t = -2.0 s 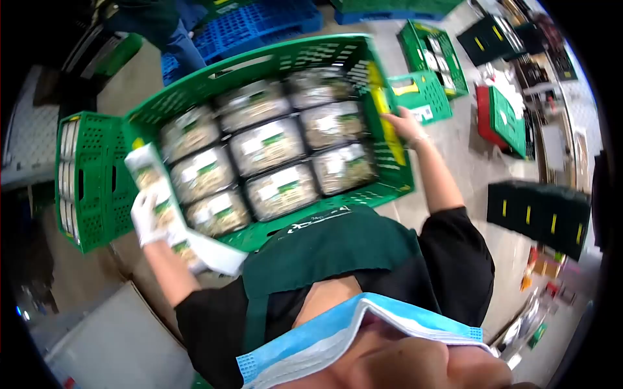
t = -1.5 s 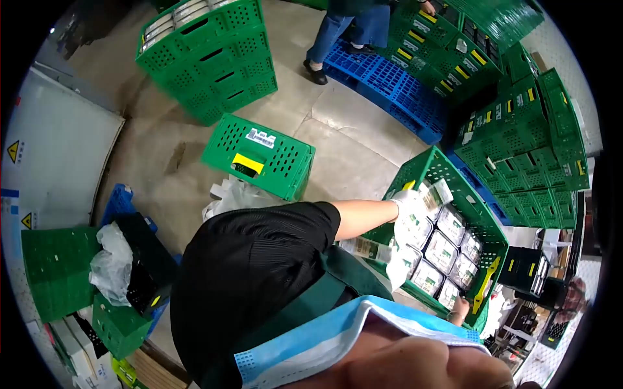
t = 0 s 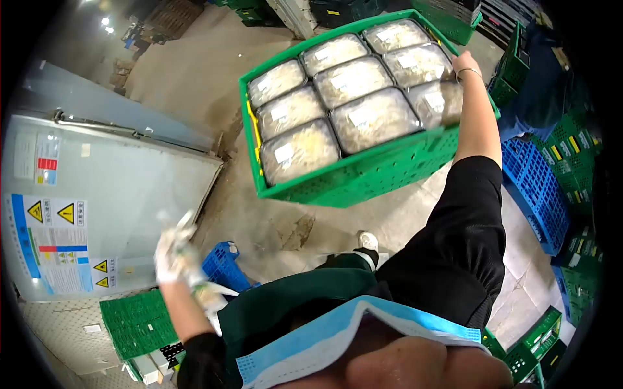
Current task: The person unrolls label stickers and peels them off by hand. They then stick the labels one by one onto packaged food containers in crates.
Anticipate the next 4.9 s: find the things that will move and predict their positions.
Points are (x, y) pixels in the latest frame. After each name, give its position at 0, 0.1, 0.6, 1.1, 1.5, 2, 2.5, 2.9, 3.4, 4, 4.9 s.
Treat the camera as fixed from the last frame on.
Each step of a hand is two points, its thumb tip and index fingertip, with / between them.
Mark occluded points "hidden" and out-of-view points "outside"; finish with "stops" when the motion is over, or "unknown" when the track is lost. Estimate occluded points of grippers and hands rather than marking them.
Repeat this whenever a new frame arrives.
green crate of packaged sprouts: (350, 97) (353, 99) (368, 100) (369, 136) (374, 139) (366, 132) (351, 127) stops
long strip of label stickers: (190, 263) (224, 186) (256, 138) (246, 130) (259, 127) (241, 128) (194, 205) (190, 237) (185, 233) (202, 219) (189, 162)
left hand: (170, 236)/(173, 220) (217, 164)/(224, 158) (259, 124)/(261, 124) (244, 124)/(246, 124) (256, 121)/(259, 123) (234, 122)/(238, 122) (194, 222)/(199, 211) (186, 229)/(190, 219) (177, 223)/(175, 205) (195, 224)/(201, 217) (200, 173)/(186, 143)
right hand: (455, 56)/(463, 56) (453, 53)/(460, 58) (481, 53)/(490, 59) (499, 115)/(505, 125) (502, 113)/(507, 127) (487, 120)/(503, 130) (197, 202)/(195, 186) (188, 238)/(199, 227) (192, 226)/(204, 211) (245, 153)/(241, 127) (192, 149)/(198, 142)

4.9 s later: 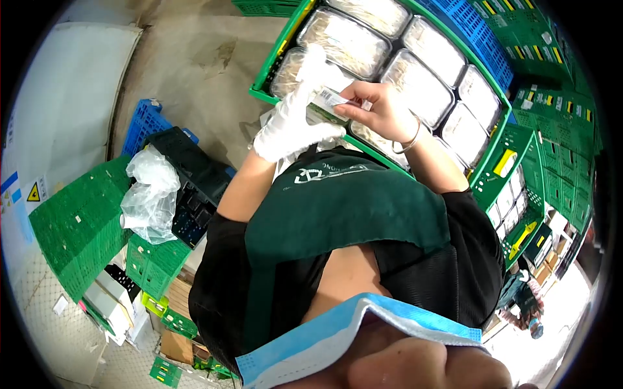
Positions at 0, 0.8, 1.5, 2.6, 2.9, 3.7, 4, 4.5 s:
long strip of label stickers: (323, 109) (343, 116) (375, 115) (405, 161) (369, 152) (369, 148) (337, 129) (347, 186)
left hand: (329, 123)/(317, 81) (335, 106)/(333, 101) (374, 106)/(376, 97) (398, 154)/(395, 150) (353, 167)/(354, 159) (366, 157)/(368, 148) (324, 128)/(333, 120) (335, 190)/(340, 180)
right hand: (343, 105)/(345, 96) (360, 95)/(362, 86) (398, 112)/(397, 98) (434, 143)/(436, 137) (445, 102)/(442, 96) (424, 136)/(447, 119) (404, 193)/(408, 188) (401, 149)/(417, 130)

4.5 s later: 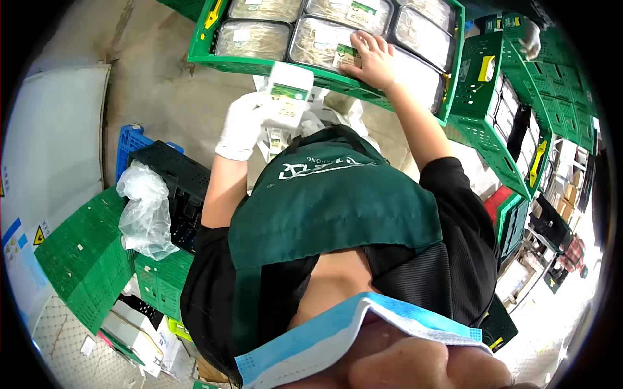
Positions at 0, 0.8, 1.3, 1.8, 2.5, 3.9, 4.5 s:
long strip of label stickers: (286, 97) (388, 106) (438, 117) (414, 102) (426, 92) (215, 74) (222, 46)
left hand: (272, 103)/(278, 94) (384, 109)/(382, 105) (439, 123)/(431, 100) (408, 104)/(404, 94) (421, 100)/(418, 92) (209, 83)/(210, 76) (207, 57)/(212, 54)
right hand: (347, 58)/(355, 33) (439, 83)/(447, 67) (449, 125)/(448, 116) (444, 45)/(452, 29) (448, 8)/(450, 1) (226, 53)/(224, 44) (274, 0)/outside

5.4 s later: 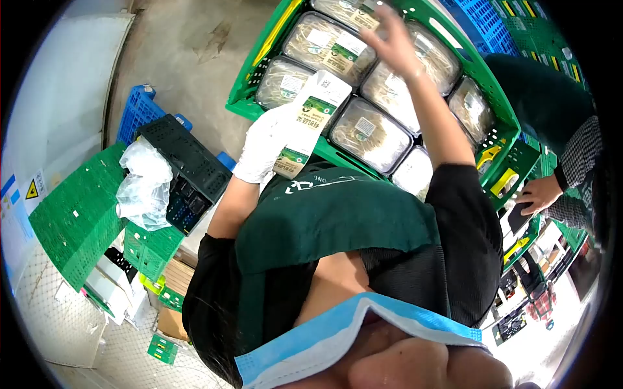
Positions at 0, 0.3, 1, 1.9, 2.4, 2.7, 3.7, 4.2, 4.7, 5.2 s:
long strip of label stickers: (310, 122) (347, 148) (375, 160) (356, 185) (314, 172) (342, 181) (418, 204) (412, 190) (419, 197) (436, 199)
left hand: (297, 124)/(298, 111) (340, 138)/(339, 128) (358, 163)/(359, 147) (340, 183)/(344, 170) (302, 182)/(299, 171) (328, 188)/(328, 176) (409, 200)/(410, 189) (404, 202)/(406, 188) (413, 197)/(415, 185) (417, 207)/(414, 204)
right hand: (363, 38)/(369, 27) (368, 143)/(368, 131) (414, 137)/(416, 114) (385, 181)/(388, 159) (399, 152)/(406, 136) (390, 163)/(407, 138) (442, 208)/(450, 193) (475, 158)/(479, 150) (443, 195)/(445, 182) (491, 128)/(494, 123)

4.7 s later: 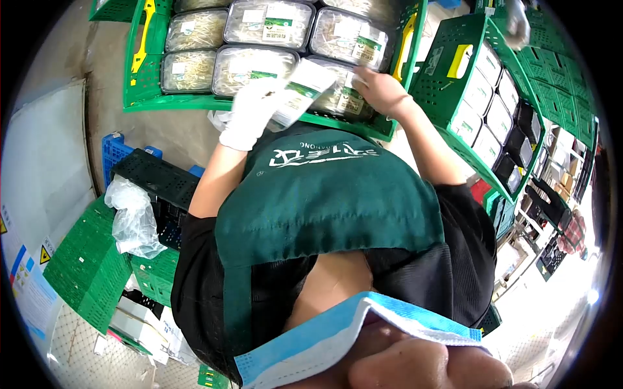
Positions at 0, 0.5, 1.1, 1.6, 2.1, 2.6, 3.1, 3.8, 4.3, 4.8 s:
long strip of label stickers: (300, 93) (327, 86) (200, 99) (135, 126) (138, 120) (145, 105) (154, 92) (192, 96) (153, 109) (148, 85)
left hand: (284, 95)/(286, 83) (302, 105)/(300, 104) (185, 134)/(190, 117) (130, 139)/(134, 129) (133, 117)/(136, 107) (137, 118)/(142, 111) (150, 103)/(149, 86) (189, 95)/(193, 87) (147, 119)/(149, 109) (143, 83)/(150, 71)
right hand: (357, 88)/(356, 74) (389, 0)/outside (213, 81)/(215, 74) (161, 74)/(167, 66) (140, 105)/(142, 90) (199, 27)/(199, 9) (159, 91)/(163, 79) (198, 110)/(209, 98) outside (185, 29)/(190, 22)

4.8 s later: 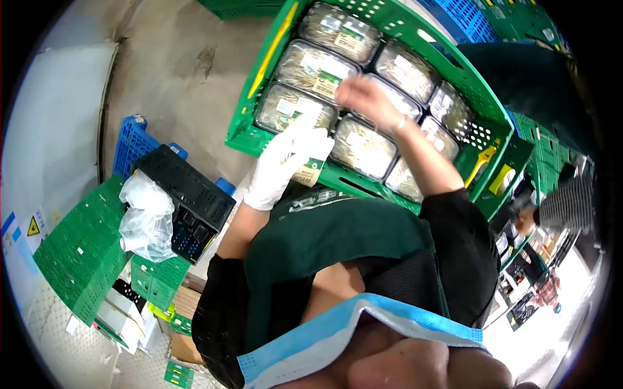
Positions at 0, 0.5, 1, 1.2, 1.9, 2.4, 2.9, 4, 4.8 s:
long strip of label stickers: (310, 158) (370, 166) (345, 185) (346, 192) (348, 189) (361, 210) (333, 185) (367, 192) (380, 195)
left hand: (306, 154)/(310, 136) (357, 177)/(357, 166) (342, 192)/(343, 174) (346, 182)/(346, 156) (336, 193)/(338, 186) (351, 205)/(347, 200) (319, 199)/(320, 190) (366, 191)/(368, 176) (371, 200)/(369, 196)
right hand: (345, 95)/(347, 86) (427, 79)/(434, 70) (354, 48)/(359, 34) (356, 77)/(361, 64) (401, 113)/(412, 102) (384, 192)/(385, 185) (384, 151)/(386, 134) (427, 186)/(430, 177) (456, 152)/(459, 143)

